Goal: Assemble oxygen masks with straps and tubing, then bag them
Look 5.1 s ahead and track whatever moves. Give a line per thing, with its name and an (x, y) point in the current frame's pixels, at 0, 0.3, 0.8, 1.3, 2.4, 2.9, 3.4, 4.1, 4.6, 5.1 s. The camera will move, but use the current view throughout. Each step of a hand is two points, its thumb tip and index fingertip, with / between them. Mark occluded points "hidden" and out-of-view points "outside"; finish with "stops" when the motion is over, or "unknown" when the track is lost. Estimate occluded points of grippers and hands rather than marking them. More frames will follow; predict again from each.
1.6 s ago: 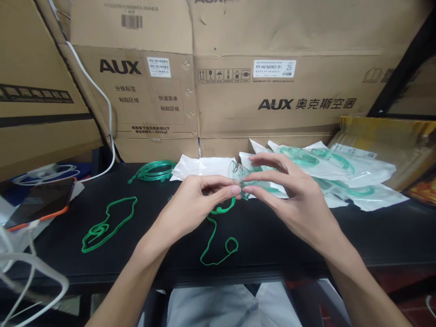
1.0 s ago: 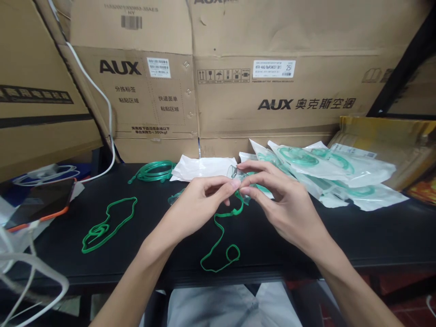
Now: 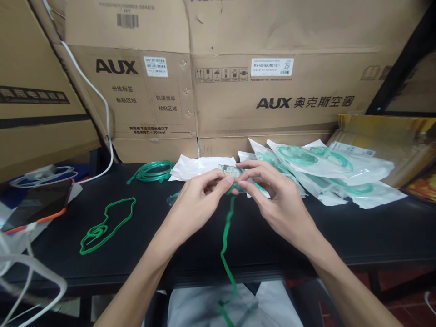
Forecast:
clear green oxygen mask: (233, 177) (233, 180) (237, 191) (248, 184) outside (268, 161) (242, 182) (243, 193) (245, 197) (243, 212)
green elastic strap: (225, 250) (228, 254) (230, 241) (237, 247) (282, 144) (229, 213) (224, 213) (217, 206) (226, 203) (231, 216)
left hand: (236, 178)/(236, 194) (233, 178)/(230, 195) (233, 187)/(233, 203) (242, 187)/(241, 198) (175, 171)/(180, 175) (208, 164)/(209, 162) (220, 173)/(225, 170) (223, 182)/(240, 177) (232, 185)/(244, 185) (231, 189)/(238, 197)
right hand: (244, 182)/(239, 187) (244, 182)/(239, 186) (277, 162)/(276, 163) (240, 196)/(240, 166) (405, 120)/outside (260, 178)/(263, 152) (234, 201)/(233, 174) (260, 173)/(240, 174) (245, 185)/(248, 189) (292, 153)/(292, 159)

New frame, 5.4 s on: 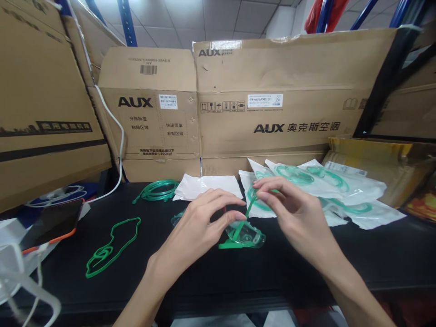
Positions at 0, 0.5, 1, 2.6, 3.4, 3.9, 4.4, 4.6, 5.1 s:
clear green oxygen mask: (245, 234) (233, 238) (236, 210) (240, 236) (240, 236) (240, 236) (239, 236) (256, 233) (309, 207)
green elastic strap: (237, 233) (229, 243) (232, 218) (206, 250) (214, 234) (215, 234) (214, 233) (227, 241) (290, 245)
coiled green tubing: (159, 190) (159, 190) (159, 190) (159, 190) (163, 187) (164, 187) (164, 141) (192, 145) (245, 258)
left hand: (243, 216)/(247, 211) (242, 210)/(243, 219) (233, 195)/(239, 194) (164, 185)/(162, 187) (174, 182)/(171, 181) (171, 170)/(170, 172) (160, 127)/(163, 133) (182, 124)/(187, 137) (248, 325)/(252, 269)
right hand: (262, 192)/(261, 198) (245, 201)/(242, 194) (241, 198)/(235, 189) (238, 245)/(231, 226) (240, 247)/(230, 227) (239, 246)/(230, 227) (238, 244)/(229, 226) (257, 245)/(246, 227) (306, 214)/(295, 197)

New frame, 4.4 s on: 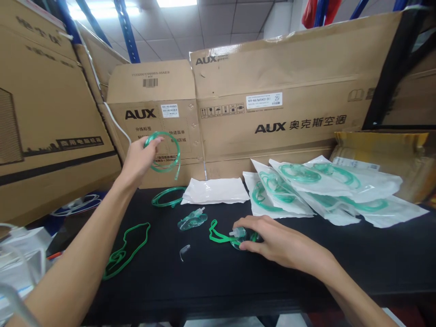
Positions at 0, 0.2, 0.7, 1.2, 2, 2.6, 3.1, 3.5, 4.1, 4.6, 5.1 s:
clear green oxygen mask: (244, 238) (260, 235) (312, 207) (293, 264) (266, 261) (267, 217) (274, 215) (261, 228) (251, 232) (250, 221) (257, 220)
green elastic strap: (219, 236) (232, 243) (294, 247) (278, 313) (250, 306) (252, 257) (263, 256) (274, 250) (259, 278) (262, 271) (270, 272)
coiled green tubing: (163, 153) (186, 156) (248, 260) (243, 260) (232, 252) (223, 244) (223, 238) (223, 239) (224, 238) (223, 235) (223, 233)
left hand: (163, 136)/(166, 141) (182, 133)/(188, 144) (255, 326)/(257, 271) (230, 219)/(235, 222) (217, 229)/(222, 242) (229, 241)/(227, 243) (225, 230)/(229, 231) (227, 228)/(231, 227) (230, 225)/(232, 224) (232, 220)/(234, 225) (234, 217)/(241, 223)
right hand: (243, 246)/(234, 228) (261, 247)/(250, 229) (309, 214)/(298, 197) (296, 276)/(279, 243) (251, 264)/(251, 258) (252, 224)/(254, 211) (261, 222)/(265, 208) (246, 239)/(249, 219) (242, 232)/(242, 222) (241, 224)/(242, 212) (246, 224)/(243, 210)

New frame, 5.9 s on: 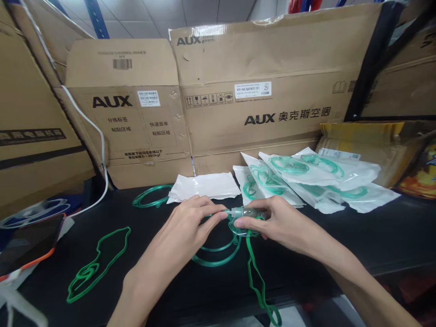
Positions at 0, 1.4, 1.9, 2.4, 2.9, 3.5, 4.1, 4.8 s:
clear green oxygen mask: (245, 221) (246, 212) (246, 211) (251, 214) (242, 224) (247, 220) (244, 219) (244, 210)
green elastic strap: (259, 283) (268, 256) (257, 210) (250, 233) (252, 283) (263, 276) (261, 280) (262, 253)
left hand: (225, 213)/(229, 213) (221, 210)/(227, 217) (223, 214)/(224, 227) (220, 212)/(228, 221) (217, 211)/(226, 219) (229, 215)/(233, 213) (222, 211)/(229, 213) (219, 210)/(227, 212)
right hand: (236, 223)/(242, 218) (239, 224)/(236, 201) (243, 219)/(232, 201) (240, 226)/(236, 203) (236, 218)/(249, 236) (243, 215)/(246, 224) (238, 217)/(239, 211) (236, 217)/(235, 214)

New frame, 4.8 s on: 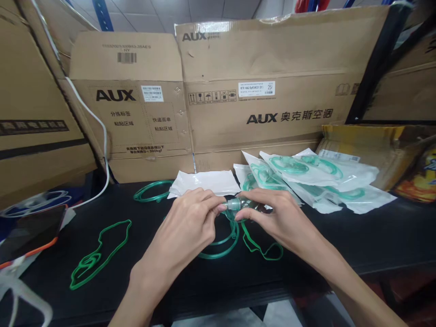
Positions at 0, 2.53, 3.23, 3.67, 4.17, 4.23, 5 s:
clear green oxygen mask: (244, 206) (265, 221) (263, 209) (264, 214) (279, 221) stops
green elastic strap: (260, 247) (244, 212) (266, 203) (268, 208) (271, 213) (273, 213) (282, 210)
coiled green tubing: (215, 232) (258, 272) (270, 260) (287, 268) (299, 286) (303, 288) (317, 288)
left hand: (220, 205)/(227, 208) (239, 240)/(240, 239) (249, 222)/(253, 232) (238, 191)/(231, 204) (232, 187)/(227, 181) (233, 187)/(227, 181) (235, 183)/(229, 177)
right hand: (236, 213)/(235, 210) (269, 250)/(252, 256) (267, 212)/(236, 215) (267, 219)/(241, 224) (283, 235)/(264, 253) (284, 237)/(267, 257) (295, 242)/(297, 268)

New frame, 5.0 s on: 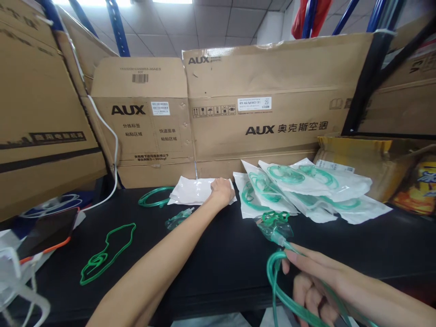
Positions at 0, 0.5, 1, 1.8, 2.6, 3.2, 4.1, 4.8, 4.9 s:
clear green oxygen mask: (274, 227) (288, 217) (278, 223) (265, 231) (252, 221) (240, 220) (226, 213) (228, 213) (229, 217)
green elastic strap: (274, 218) (289, 209) (279, 217) (265, 227) (255, 219) (244, 219) (240, 225) (242, 226) (245, 229)
coiled green tubing: (303, 292) (323, 288) (323, 291) (323, 295) (303, 290) (285, 277) (243, 239) (242, 243) (248, 243)
white and clear packaging bag: (202, 191) (208, 186) (225, 225) (211, 228) (231, 225) (219, 234) (228, 236) (238, 236) (242, 238)
left hand: (234, 191)/(229, 185) (224, 190)/(222, 202) (239, 222)/(244, 232) (245, 226)/(256, 226) (255, 243)/(270, 225) (266, 243)/(276, 226) (292, 270)/(297, 262) (282, 318)/outside (278, 302)/(297, 317)
right hand: (285, 248)/(287, 274) (307, 252)/(292, 270) unknown

